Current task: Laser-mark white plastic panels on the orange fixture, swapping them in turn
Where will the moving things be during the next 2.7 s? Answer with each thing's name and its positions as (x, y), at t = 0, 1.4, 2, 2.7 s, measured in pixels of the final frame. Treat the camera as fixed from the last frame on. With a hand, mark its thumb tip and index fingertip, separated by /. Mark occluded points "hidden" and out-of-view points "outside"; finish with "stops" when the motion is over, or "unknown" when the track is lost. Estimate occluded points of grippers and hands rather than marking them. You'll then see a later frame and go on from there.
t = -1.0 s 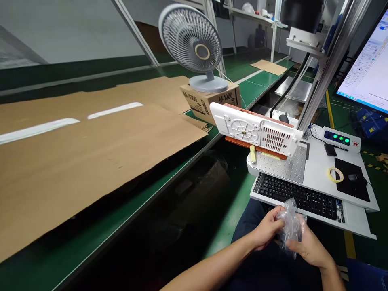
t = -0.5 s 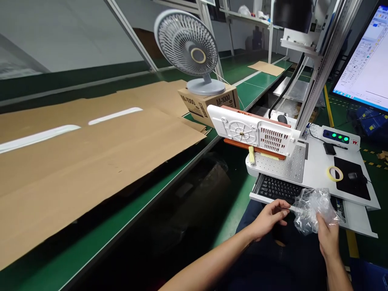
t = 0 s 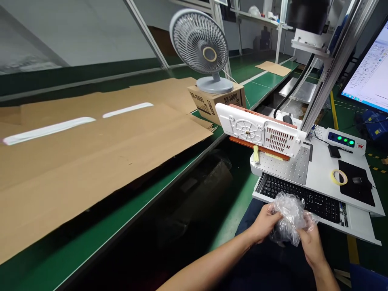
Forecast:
clear plastic bag: (290, 218) (292, 168) (292, 168) (291, 180)
left hand: (289, 213)/(290, 212) (233, 122)/(223, 117) (235, 126)/(223, 118) (230, 131)/(218, 124)
right hand: (294, 220)/(295, 211) (287, 145)/(296, 145) (288, 144)/(295, 146) (289, 152)/(297, 154)

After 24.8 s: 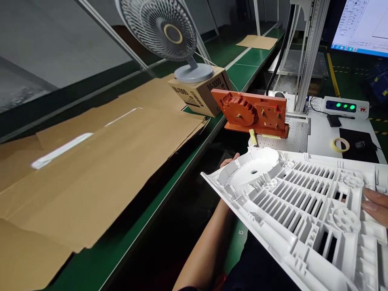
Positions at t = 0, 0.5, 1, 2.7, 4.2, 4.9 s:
white plastic vented panel: hidden (278, 192) (247, 130) (250, 109) stops
clear plastic bag: hidden hidden (316, 196) (297, 163) (334, 222) (328, 230)

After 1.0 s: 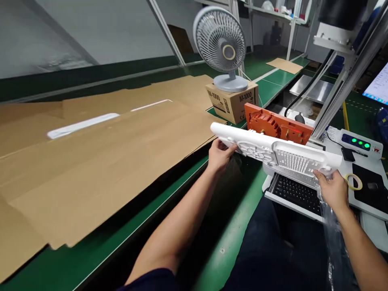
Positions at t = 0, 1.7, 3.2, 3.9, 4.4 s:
white plastic vented panel: (274, 154) (276, 131) stops
clear plastic bag: (335, 242) (310, 194) (348, 278) (338, 285) (327, 275)
left hand: (238, 141)/(228, 135) (248, 122)/(239, 114) (295, 196)/(297, 193) (331, 224)/(328, 209) (331, 221)/(331, 210)
right hand: (315, 169)/(321, 172) (305, 146)/(312, 149) (335, 228)/(332, 229) (326, 243)/(322, 243) (313, 240)/(310, 240)

